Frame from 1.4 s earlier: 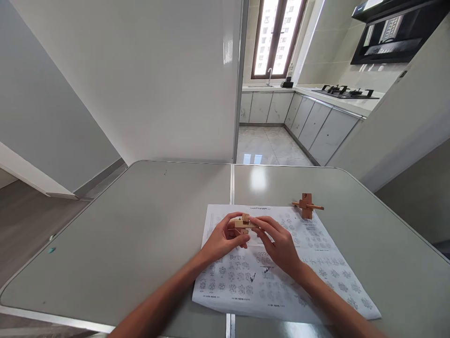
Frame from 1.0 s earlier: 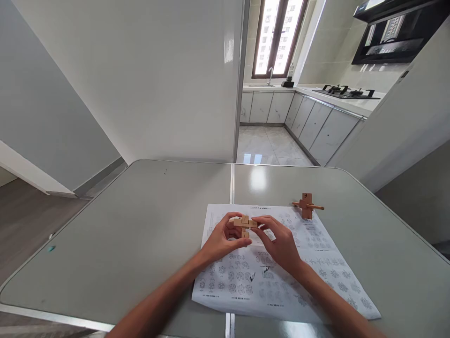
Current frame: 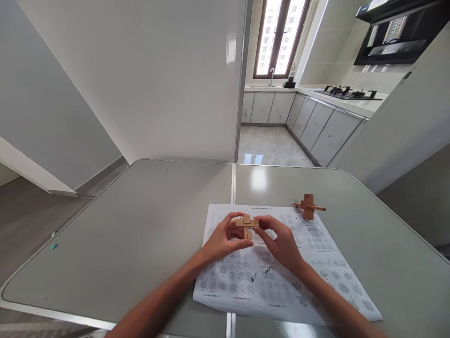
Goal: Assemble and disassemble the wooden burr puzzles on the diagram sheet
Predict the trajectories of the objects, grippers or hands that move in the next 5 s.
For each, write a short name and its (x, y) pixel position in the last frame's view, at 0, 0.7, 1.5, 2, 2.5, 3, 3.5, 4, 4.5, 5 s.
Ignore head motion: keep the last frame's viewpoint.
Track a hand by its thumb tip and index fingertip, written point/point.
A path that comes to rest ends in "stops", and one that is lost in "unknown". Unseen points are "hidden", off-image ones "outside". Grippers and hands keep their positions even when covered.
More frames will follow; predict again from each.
light wooden burr puzzle: (247, 225) (247, 226) (225, 206) (230, 210) (236, 216) (244, 222) (246, 226) stops
small light notched puzzle piece: hidden hidden (236, 223) (243, 228) (252, 224) (253, 229) hidden hidden hidden hidden
left hand: (253, 245)/(247, 218) (253, 245)/(248, 219) (233, 214)/(224, 201) (239, 221)/(230, 204) (245, 230)/(236, 207) (251, 238)/(243, 213) (254, 244)/(245, 217) (253, 245)/(246, 218) stops
right hand: (257, 227)/(254, 223) (256, 227)/(253, 223) (247, 237)/(241, 219) (246, 232)/(244, 227) (261, 217)/(256, 217) (256, 221)/(246, 221) (257, 222)/(245, 230) (259, 221)/(243, 229) (252, 227)/(242, 230) (257, 225)/(249, 225)

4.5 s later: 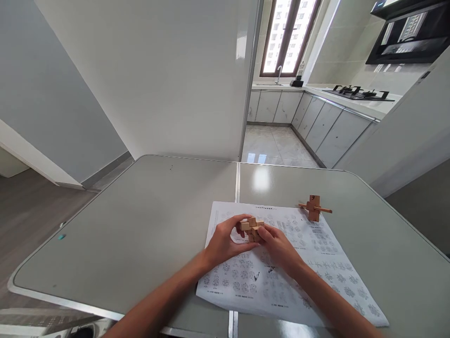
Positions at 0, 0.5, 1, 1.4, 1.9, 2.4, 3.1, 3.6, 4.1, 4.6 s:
light wooden burr puzzle: (251, 228) (251, 227) (253, 231) (251, 225) (288, 205) (296, 206) stops
left hand: (259, 247)/(252, 219) (259, 246)/(251, 216) (260, 252)/(254, 219) (255, 242)/(250, 210) (246, 221)/(244, 210) (241, 217)/(242, 211) (221, 254)/(222, 244) (220, 257)/(221, 249) stops
right hand: (256, 226)/(246, 228) (262, 223)/(253, 223) (261, 227)/(268, 245) (261, 222)/(260, 241) (286, 205)/(284, 208) (290, 206)/(289, 207) (293, 239)/(285, 246) (280, 268)/(275, 275) stops

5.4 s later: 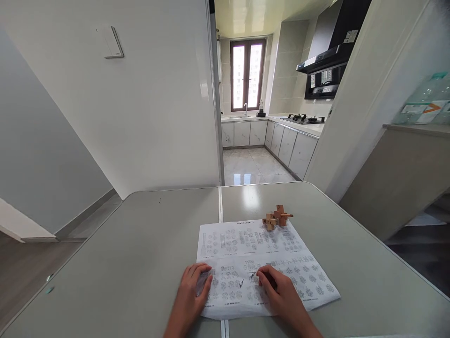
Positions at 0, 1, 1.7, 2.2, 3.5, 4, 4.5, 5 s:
reddish-brown wooden cross puzzle: (281, 215) (281, 215) (281, 215) (281, 215) (234, 289) stops
left hand: (212, 277)/(212, 272) (212, 278)/(213, 272) (212, 278)/(213, 273) (212, 279)/(213, 273) (244, 324)/(232, 266) (243, 319)/(235, 268) (246, 321)/(236, 270) (247, 324)/(237, 268)
right hand: (259, 273)/(259, 283) (259, 273)/(258, 283) (264, 263)/(263, 269) (289, 218)/(294, 212) (249, 291)/(247, 298) (247, 286)/(240, 281) (246, 285)/(239, 285) (241, 292)/(234, 280)

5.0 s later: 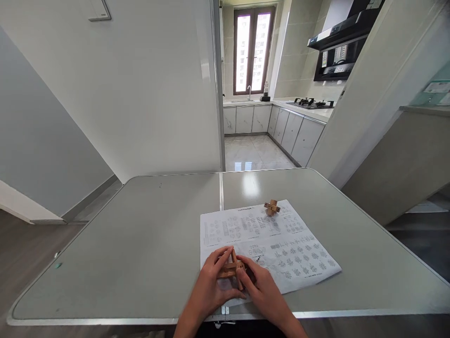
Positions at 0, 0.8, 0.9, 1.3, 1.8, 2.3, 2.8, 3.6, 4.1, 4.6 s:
reddish-brown wooden cross puzzle: (233, 269) (235, 265) (236, 264) (225, 262) (223, 259) (224, 258) (221, 254) (234, 259) (225, 252) (238, 251)
left hand: (244, 297)/(235, 248) (230, 270)/(231, 268) (228, 269)/(230, 267) (222, 263)/(223, 264) (221, 255)/(219, 263) (222, 251)/(222, 260) (219, 247)/(220, 256) (233, 253)/(237, 259) (224, 238)/(229, 244) (234, 240)/(242, 242)
right hand: (239, 269)/(232, 259) (240, 267)/(239, 253) (244, 264)/(243, 250) (254, 257)/(248, 255) (251, 256)/(245, 247) (251, 251)/(245, 242) (251, 251)/(246, 246) (240, 279)/(239, 241) (248, 274)/(248, 243) (243, 274)/(252, 238)

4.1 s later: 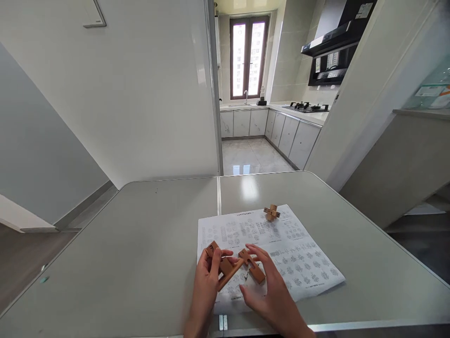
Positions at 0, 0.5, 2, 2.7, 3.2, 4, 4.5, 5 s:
reddish-brown wooden cross puzzle: (223, 264) (237, 261) (229, 262) (228, 248) (224, 242) (229, 243) (213, 222) (206, 223)
left hand: (222, 248)/(228, 253) (233, 250)/(241, 251) (239, 265)/(235, 253) (234, 258)/(231, 234) (229, 252)/(227, 230) (239, 252)/(239, 231) (221, 225)/(217, 209) (233, 237)/(238, 229)
right hand: (248, 286)/(247, 253) (243, 286)/(251, 246) (259, 296)/(245, 257) (242, 274)/(239, 242) (235, 267)/(236, 242) (239, 251)/(230, 223) (243, 223)/(240, 221) (255, 210)/(262, 201)

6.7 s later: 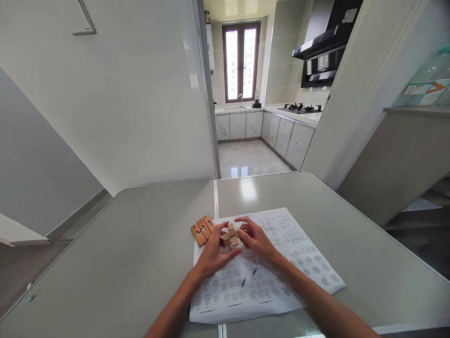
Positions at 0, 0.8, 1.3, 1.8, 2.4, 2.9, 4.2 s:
left hand: (238, 248)/(230, 225) (231, 237)/(233, 231) (231, 236)/(234, 228) (227, 229)/(231, 240) (224, 227)/(227, 230) (230, 232)/(229, 225) (232, 237)/(234, 230)
right hand: (238, 230)/(235, 224) (236, 238)/(235, 236) (231, 244)/(228, 228) (232, 237)/(236, 238) (234, 237)/(244, 245) (239, 231)/(237, 232) (242, 223)/(241, 226)

